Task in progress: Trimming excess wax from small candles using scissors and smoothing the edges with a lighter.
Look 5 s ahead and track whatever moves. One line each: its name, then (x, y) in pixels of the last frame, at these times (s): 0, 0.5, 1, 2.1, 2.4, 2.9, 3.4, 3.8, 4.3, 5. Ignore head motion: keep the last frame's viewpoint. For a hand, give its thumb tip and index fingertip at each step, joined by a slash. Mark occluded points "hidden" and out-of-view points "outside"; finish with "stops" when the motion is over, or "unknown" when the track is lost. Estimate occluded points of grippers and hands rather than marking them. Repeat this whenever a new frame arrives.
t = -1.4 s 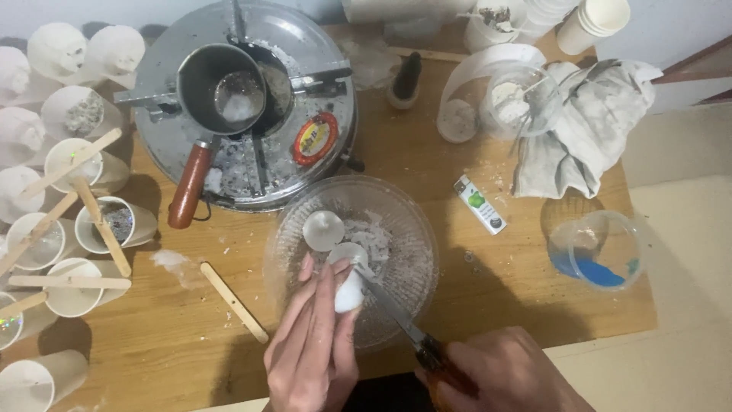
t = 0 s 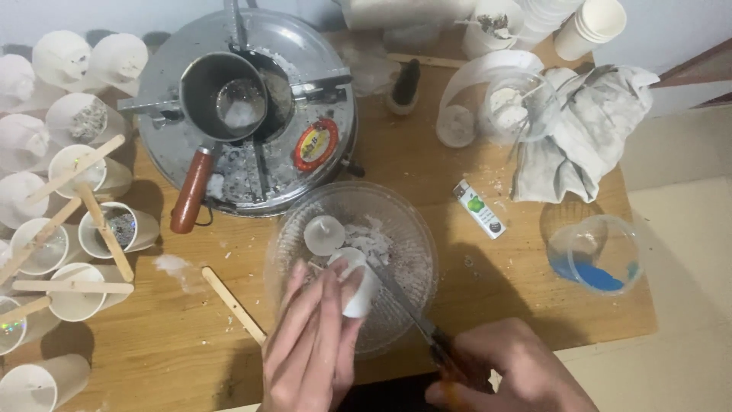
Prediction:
orange-handled scissors: (432, 335) (397, 288) (441, 281) (466, 321) (485, 331) (475, 321) (443, 318) (430, 317) stops
white candle with dark specks: (357, 291) (357, 307) (325, 276) (333, 275) (351, 280) (348, 268) (360, 284) (362, 288) (359, 289) (351, 282)
left hand: (369, 304)/(332, 275) (341, 376)/(350, 357) (316, 335)/(269, 301) (353, 297)/(313, 254) (365, 295)/(332, 252) (365, 281)/(332, 247) (372, 294)/(342, 262) (382, 297)/(343, 268) (374, 293)/(342, 265) (362, 296)/(333, 261)
right hand: (430, 387)/(471, 391) (387, 316)/(416, 368) (422, 312)/(416, 336) (484, 342)/(477, 319) (482, 348)/(475, 341) (447, 358)/(466, 344) (416, 358)/(469, 336) (433, 343)/(473, 338) (459, 345)/(481, 346) (428, 349)/(473, 343)

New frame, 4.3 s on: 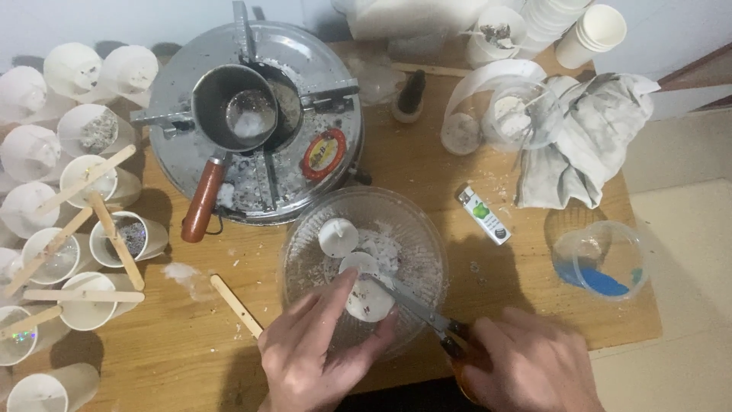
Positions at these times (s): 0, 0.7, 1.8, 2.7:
left hand: (384, 301)/(353, 274) (372, 304)/(343, 269) (365, 308)/(347, 270) (369, 301)/(346, 264)
right hand: (466, 351)/(488, 353) (435, 356)/(480, 350) (420, 374)/(467, 343) (429, 354)/(483, 351)

